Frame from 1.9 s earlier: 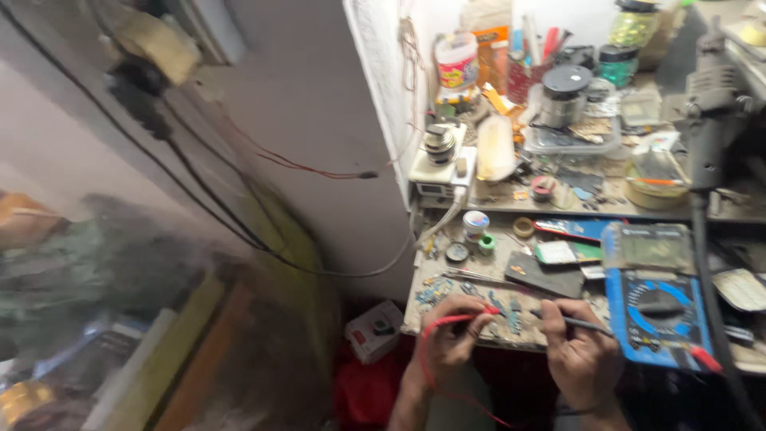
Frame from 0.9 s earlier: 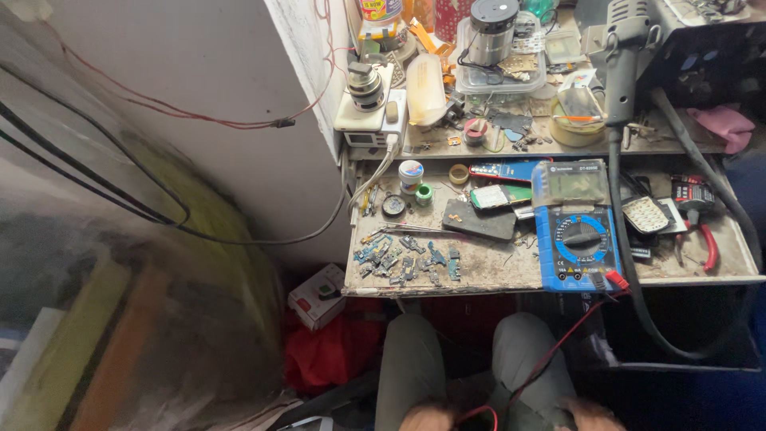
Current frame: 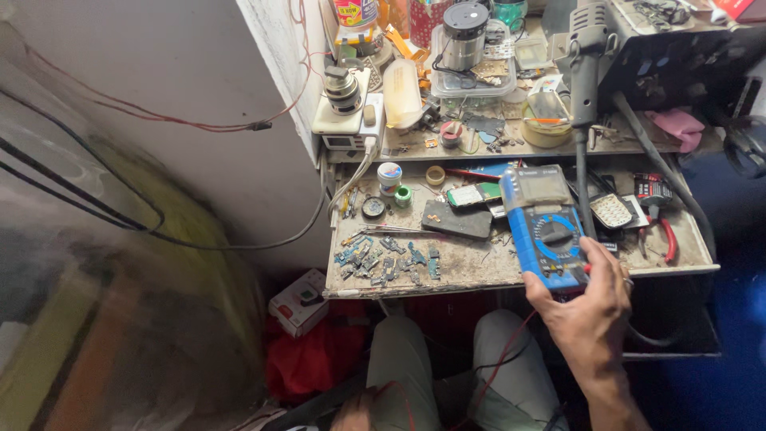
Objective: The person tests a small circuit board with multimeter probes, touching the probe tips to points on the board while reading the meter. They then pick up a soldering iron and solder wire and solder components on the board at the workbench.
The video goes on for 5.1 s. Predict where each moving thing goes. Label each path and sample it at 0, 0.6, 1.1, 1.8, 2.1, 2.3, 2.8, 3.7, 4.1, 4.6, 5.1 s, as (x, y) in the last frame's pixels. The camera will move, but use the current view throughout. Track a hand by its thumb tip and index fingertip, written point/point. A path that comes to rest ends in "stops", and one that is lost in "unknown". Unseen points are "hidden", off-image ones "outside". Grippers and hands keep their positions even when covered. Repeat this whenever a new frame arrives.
blue digital multimeter: (547, 230) (532, 363) (494, 402) (500, 412) (497, 403) (498, 400) (552, 408) (537, 410) outside outside outside
left hand: (394, 376)/(376, 374) (453, 413)/(447, 369) (478, 396)/(492, 394) (492, 418)/(489, 390) (498, 419)/(489, 390) (499, 419)/(491, 392) (516, 428)/(526, 385) outside/(540, 409) outside outside outside
right hand: (530, 277)/(587, 242) (578, 407)/(567, 356) outside/(537, 410) outside/(523, 429) (522, 419)/(534, 417) (520, 418)/(532, 414) outside/(575, 387) outside/(548, 415) outside outside outside

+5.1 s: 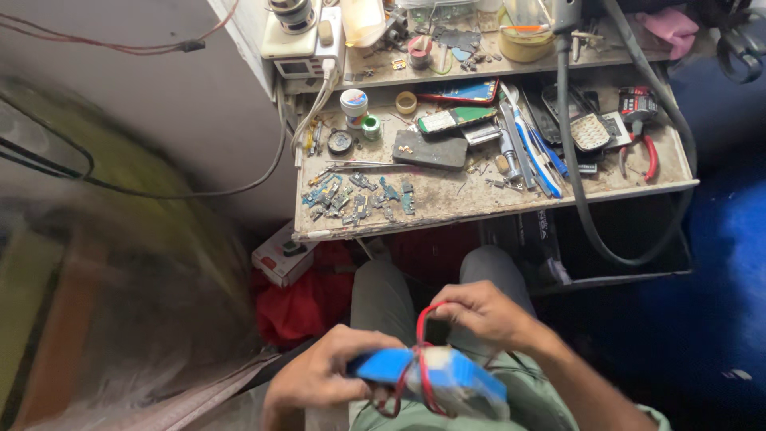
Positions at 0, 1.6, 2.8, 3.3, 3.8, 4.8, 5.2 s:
blue-handled soldering iron: hidden hidden hidden hidden hidden (462, 280) (480, 261)
left hand: (372, 392)/(401, 358) (449, 202)/(441, 197) unknown
right hand: (435, 318)/(425, 314) (413, 231)/(412, 221) unknown

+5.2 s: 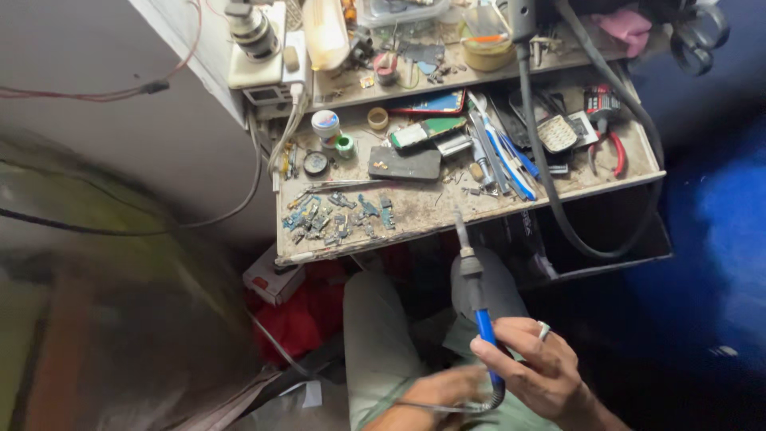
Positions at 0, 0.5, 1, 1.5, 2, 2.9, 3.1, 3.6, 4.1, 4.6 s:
blue-handled soldering iron: (478, 299) (427, 325) (409, 324) (405, 324) (412, 289) (410, 246) (407, 249) (401, 243) (397, 242) (393, 239)
thin flat metal file: (488, 153) (488, 153) (488, 153) (488, 153) (488, 153) (485, 136) (485, 133) (515, 117) (456, 215) (470, 194)
left hand: (459, 398)/(475, 377) (423, 325)/(432, 308) (398, 332)/(416, 304) (409, 339)/(413, 308) (420, 288)/(424, 285) (414, 249)/(420, 248) (411, 251)/(416, 250) (400, 243)/(410, 240) (387, 237)/(411, 238) (380, 235)/(403, 243)
right hand: (490, 356)/(480, 342) (467, 380)/(455, 364) (463, 366)/(467, 343) (460, 358)/(468, 342) (461, 349)/(468, 312) (473, 129)/(486, 131) (468, 130)/(485, 130) (493, 107)/(503, 98) (450, 189)/(433, 163) (451, 167)/(448, 154)

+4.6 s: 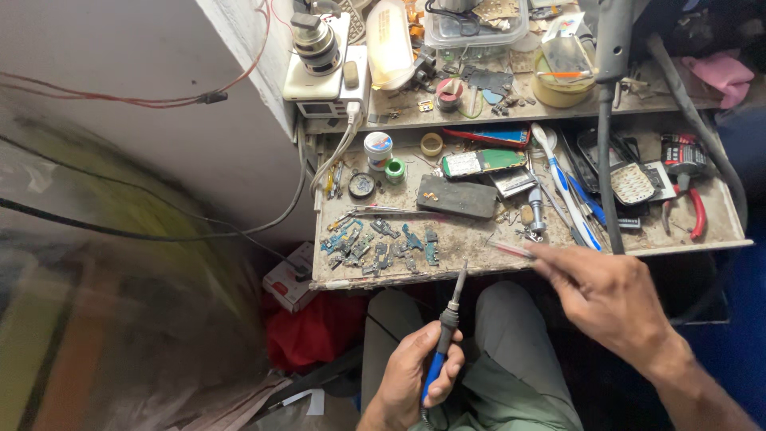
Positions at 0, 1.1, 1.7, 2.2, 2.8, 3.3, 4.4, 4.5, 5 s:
blue-handled soldering iron: (445, 333) (475, 335) (534, 252) (535, 224) (529, 215) (521, 211) stops
thin flat metal file: (517, 250) (547, 188) stops
left hand: (430, 325)/(456, 338) (485, 358)/(456, 336) (424, 284)/(413, 271) (382, 199)/(381, 181) (364, 182)/(360, 166) (356, 177)/(350, 164) (354, 184)/(355, 165) stops
right hand: (535, 268)/(531, 250) (486, 367)/(477, 340) (516, 259)/(530, 229) (514, 222)/(516, 201) (508, 213)/(510, 204) (509, 209)/(504, 209) (505, 206)/(500, 207) stops

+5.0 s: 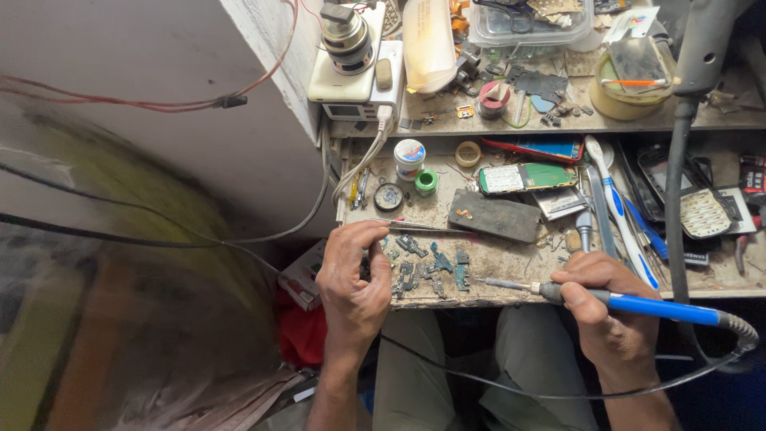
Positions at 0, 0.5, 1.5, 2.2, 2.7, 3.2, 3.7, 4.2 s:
blue-handled soldering iron: (589, 297) (587, 296) (653, 366) outside outside outside outside outside
small round spool of solder wick: hidden hidden hidden hidden hidden hidden (746, 360) outside
left hand: (379, 248)/(382, 230) (388, 248)/(389, 226) (451, 324)/(459, 303) (538, 328)/(548, 309) (700, 227)/(687, 227) (735, 212)/(720, 218) (717, 351)/(710, 364) outside
right hand: (568, 290)/(561, 285) (564, 288)/(558, 284) (622, 356)/(620, 340) outside outside outside outside outside

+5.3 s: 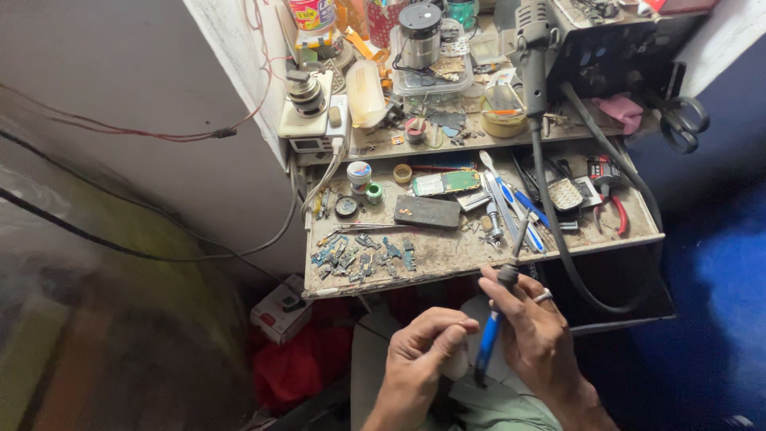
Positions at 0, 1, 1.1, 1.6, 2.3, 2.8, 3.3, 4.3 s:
blue-handled soldering iron: (499, 302) (424, 315) (402, 322) (399, 346) (623, 344) (745, 371) (738, 344) outside
small round spool of solder wick: (454, 359) hidden hidden hidden hidden outside (730, 424) outside
black-handled scissors: (679, 120) (679, 120) (679, 120) (695, 143) outside outside outside outside
left hand: (458, 331)/(470, 330) (458, 364)/(454, 362) (435, 367)/(429, 364) (440, 379)/(428, 376) (650, 413)/(649, 404) outside outside/(761, 404) outside
right hand: (501, 305)/(490, 276) (523, 309)/(515, 288) (599, 242)/(601, 233) (741, 132)/(748, 131) outside outside outside outside

